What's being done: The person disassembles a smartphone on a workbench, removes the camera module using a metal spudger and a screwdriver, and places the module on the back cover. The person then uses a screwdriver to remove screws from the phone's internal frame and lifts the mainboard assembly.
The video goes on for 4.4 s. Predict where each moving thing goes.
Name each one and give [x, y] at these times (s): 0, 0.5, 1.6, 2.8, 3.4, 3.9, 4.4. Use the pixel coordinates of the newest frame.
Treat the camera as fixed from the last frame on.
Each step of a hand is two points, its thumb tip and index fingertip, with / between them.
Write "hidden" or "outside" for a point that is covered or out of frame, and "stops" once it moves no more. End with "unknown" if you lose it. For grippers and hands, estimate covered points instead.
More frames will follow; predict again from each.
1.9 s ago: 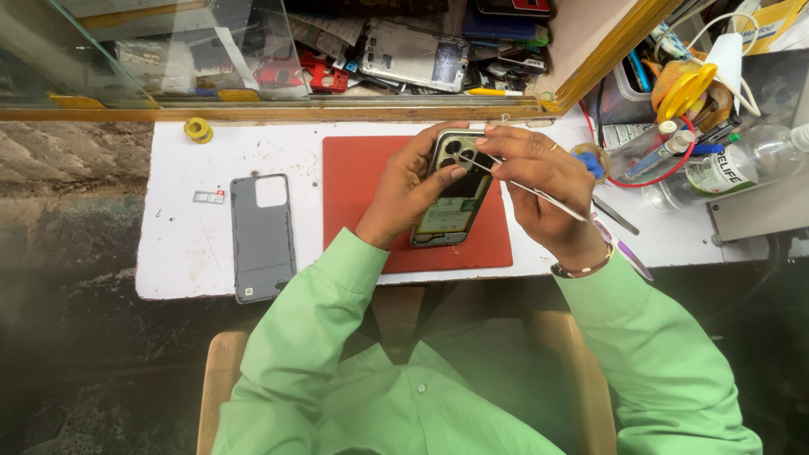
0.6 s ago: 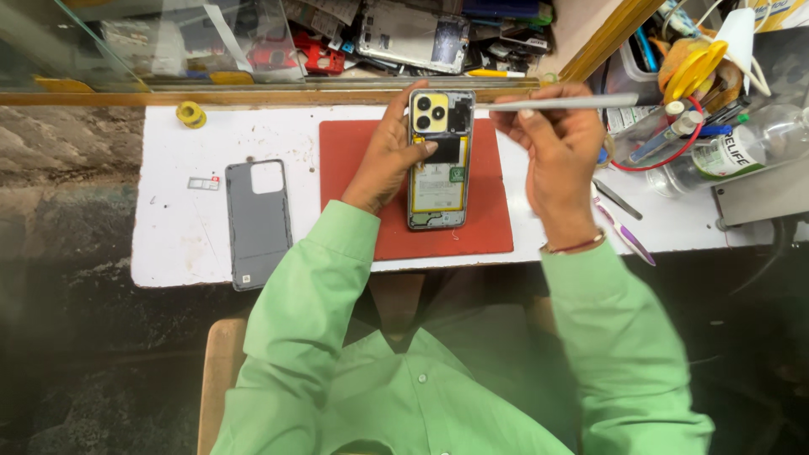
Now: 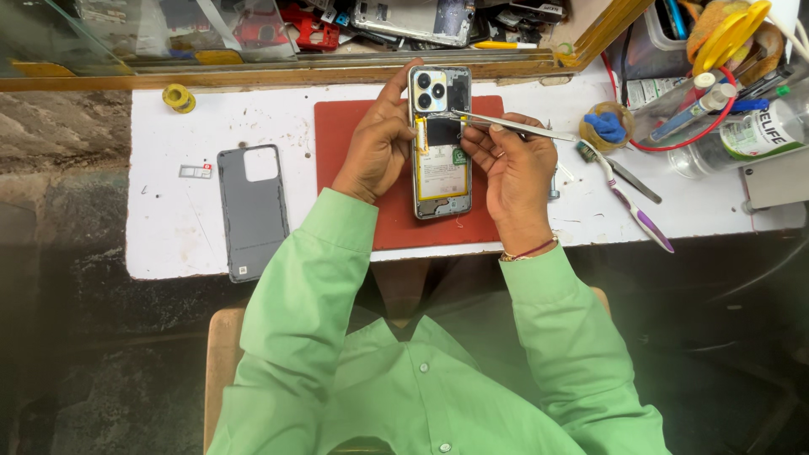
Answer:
opened smartphone with exposed battery: [441, 143] [439, 142] [434, 145] [429, 155] stops
long silver tweezers: [516, 125] [515, 125] [491, 139] [508, 132] [520, 135] stops
gold square camera lens module: [430, 90] [428, 92] [420, 94] [410, 113] hidden hidden hidden
gray phone back cover: [254, 212] [254, 212] [254, 212] [254, 212] [238, 199] stops
left hand: [408, 134]/[417, 62] [418, 124]/[416, 61] [425, 122]/[405, 68] [401, 122]/[392, 85] [401, 127]/[399, 124] [398, 126]/[396, 122] [402, 122]/[402, 106]
right hand: [498, 128]/[499, 118] [495, 124]/[502, 116] [467, 130]/[480, 131] [490, 127]/[498, 124] [500, 129]/[508, 127] [500, 131]/[507, 129] [501, 132]/[508, 122]

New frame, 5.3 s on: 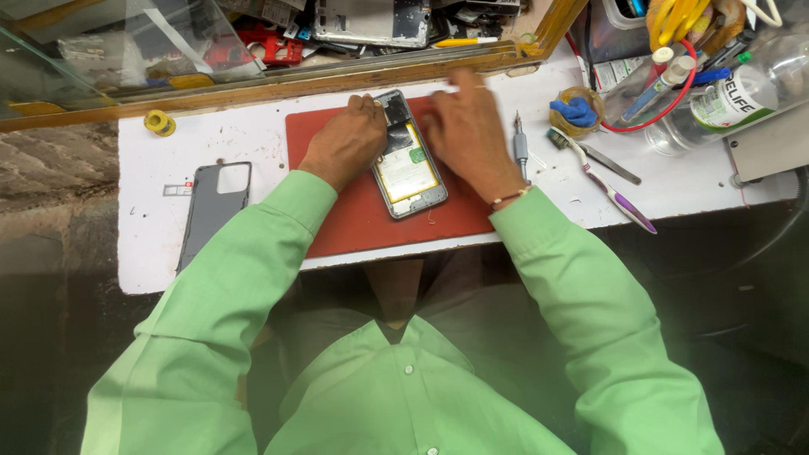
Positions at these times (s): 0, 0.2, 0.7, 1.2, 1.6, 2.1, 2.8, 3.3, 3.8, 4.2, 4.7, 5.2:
opened smartphone with exposed battery: [404, 155] [405, 154] [405, 156] [404, 156] [406, 156] [406, 155] [406, 156] [405, 155] [397, 154] [393, 148] [388, 149] [392, 156]
gold square camera lens module: hidden hidden hidden [378, 115] [380, 113] [379, 112] [378, 113] [375, 114] [369, 116] [361, 108] [342, 127] hidden
gray phone back cover: [215, 215] [215, 215] [215, 215] [215, 215] [215, 215] [215, 215] [215, 215] [196, 212] [208, 225] stops
left hand: [371, 127]/[372, 103] [373, 127]/[370, 108] [380, 121]/[370, 125] [374, 127]/[375, 115] [371, 126]/[366, 117] [372, 125]/[368, 108] [370, 128]/[369, 109] [352, 140]/[374, 109] [381, 134]/[360, 99] [371, 126]/[357, 88] [361, 136]/[346, 117] [349, 148]/[335, 129]
right hand: [428, 120]/[436, 110] [390, 120]/[385, 108] [396, 117]/[384, 104] [402, 119]/[387, 107] [400, 117]/[386, 110] [400, 122]/[393, 115] [400, 124]/[393, 115] [409, 132]/[402, 128] [389, 180]/[429, 121] [383, 186]/[415, 117] [411, 172]/[415, 132] [410, 181]/[418, 159]

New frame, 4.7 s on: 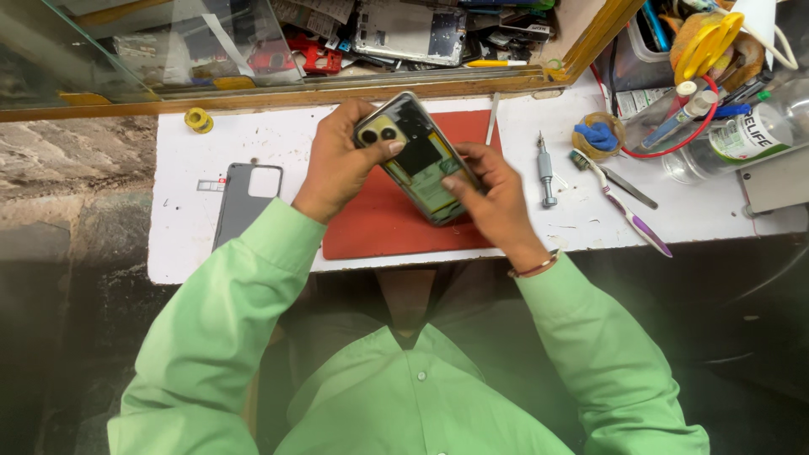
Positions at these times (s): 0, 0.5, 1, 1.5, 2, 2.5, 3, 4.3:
opened smartphone with exposed battery: [418, 159] [422, 168] [431, 134] [431, 120] [438, 113] [454, 127] [440, 152] [384, 140]
gold square camera lens module: [380, 135] hidden hidden hidden hidden [435, 93] [403, 125] hidden
left hand: [398, 145]/[385, 126] [386, 156]/[375, 136] [402, 126]/[386, 81] [431, 143]/[440, 145] [433, 143]/[429, 135] [444, 203]/[442, 152] [421, 200]/[410, 186] [397, 165]/[332, 96]
right hand: [444, 182]/[450, 145] [443, 191]/[452, 170] [448, 184]/[446, 141] [427, 177]/[449, 122] [437, 168]/[452, 117] [484, 127]/[451, 118] [475, 138]/[432, 136] [438, 177]/[436, 154]

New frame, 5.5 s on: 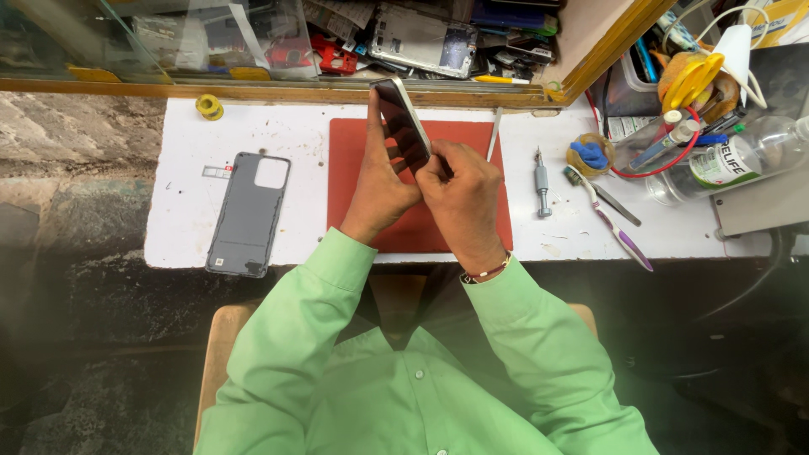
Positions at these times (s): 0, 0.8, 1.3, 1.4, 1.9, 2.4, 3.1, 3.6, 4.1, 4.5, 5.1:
opened smartphone with exposed battery: [404, 129] [411, 133] [410, 136] [409, 137] [409, 137] [413, 137] [419, 140] [417, 156] [417, 166] [422, 167] [381, 189]
gold square camera lens module: hidden hidden hidden hidden hidden hidden hidden hidden [406, 114] [413, 118] [422, 173]
left hand: [437, 175]/[367, 92] [444, 170]/[368, 95] [447, 173]/[371, 94] [445, 172]/[370, 98] [457, 190]/[377, 99] [464, 191]/[384, 101] [463, 191]/[391, 108] [421, 206]/[393, 102] [385, 208]/[415, 138] [389, 145]/[416, 132] [409, 173]/[413, 160]
right hand: [433, 159]/[433, 147] [440, 158]/[443, 157] [441, 162]/[440, 161] [441, 163]/[441, 158] [432, 135]/[422, 105] [434, 120]/[435, 111] [439, 128]/[442, 123] [443, 139]/[447, 112] [431, 181]/[431, 148] [432, 186]/[438, 154] [481, 166]/[495, 155]

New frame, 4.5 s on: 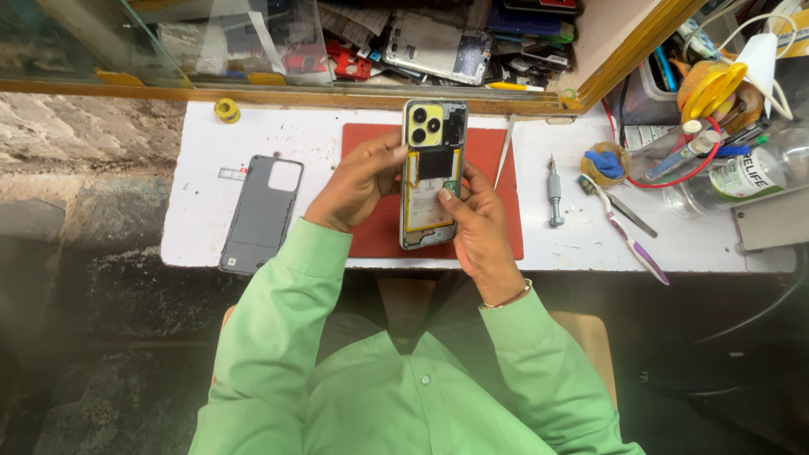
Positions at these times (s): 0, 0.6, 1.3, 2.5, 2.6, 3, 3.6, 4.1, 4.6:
opened smartphone with exposed battery: [432, 173] [391, 194] [398, 200] [399, 202] [398, 201] [401, 205] stops
long silver tweezers: [504, 150] [510, 147] [521, 129] [551, 163] [547, 162] [536, 174] [527, 185] [531, 164] [513, 136]
gold square camera lens module: [425, 125] [432, 180] [444, 187] [445, 190] [446, 189] [450, 198] [452, 203] [459, 212] [458, 209]
left hand: [400, 151]/[428, 138] [420, 179]/[424, 166] [439, 194]/[427, 174] [444, 216]/[435, 159] [444, 216]/[435, 163] [447, 212]/[438, 178] [448, 216]/[448, 184] [448, 215]/[453, 192] [451, 222]/[451, 191]
right hand: [442, 192]/[449, 160] [492, 173]/[507, 163] [522, 147]/[528, 147] [538, 185]/[547, 171] [527, 187]/[542, 175] [505, 201]/[514, 199] [494, 211]/[490, 212] [481, 202]/[491, 203] [485, 196]/[489, 185]

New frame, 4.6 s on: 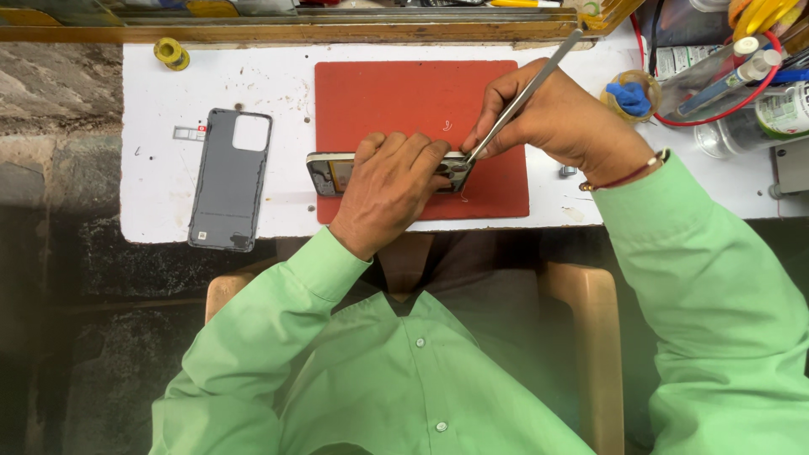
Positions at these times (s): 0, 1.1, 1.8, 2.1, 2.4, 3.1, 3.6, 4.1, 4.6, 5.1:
opened smartphone with exposed battery: [388, 173] [390, 168] [391, 168] [391, 169] [391, 168] [391, 167] [390, 161] [390, 159] [388, 156] [367, 124]
long silver tweezers: [525, 96] [528, 180] [516, 95] [508, 89] [511, 92] [530, 102] [530, 92] [666, 85] [623, 119] [601, 106]
gold square camera lens module: [453, 167] [451, 162] [454, 163] [454, 164] [454, 164] [455, 161] [452, 168] [446, 159] [449, 146] [408, 82]
left hand: [445, 182]/[444, 146] [444, 180]/[439, 153] [444, 180]/[445, 146] [443, 179]/[446, 145] [443, 170]/[442, 150] [446, 171]/[446, 152] [433, 167]/[441, 153] [444, 178]/[436, 153] [446, 158]/[442, 131] [413, 92]/[398, 76]
right hand: [485, 150]/[490, 137] [479, 159]/[481, 162] [473, 149]/[474, 134] [475, 153]/[471, 135] [476, 153]/[473, 134] [487, 148]/[483, 133] [484, 139]/[484, 122] [643, 146]/[644, 119] [614, 150]/[621, 121] [587, 136]/[602, 128]

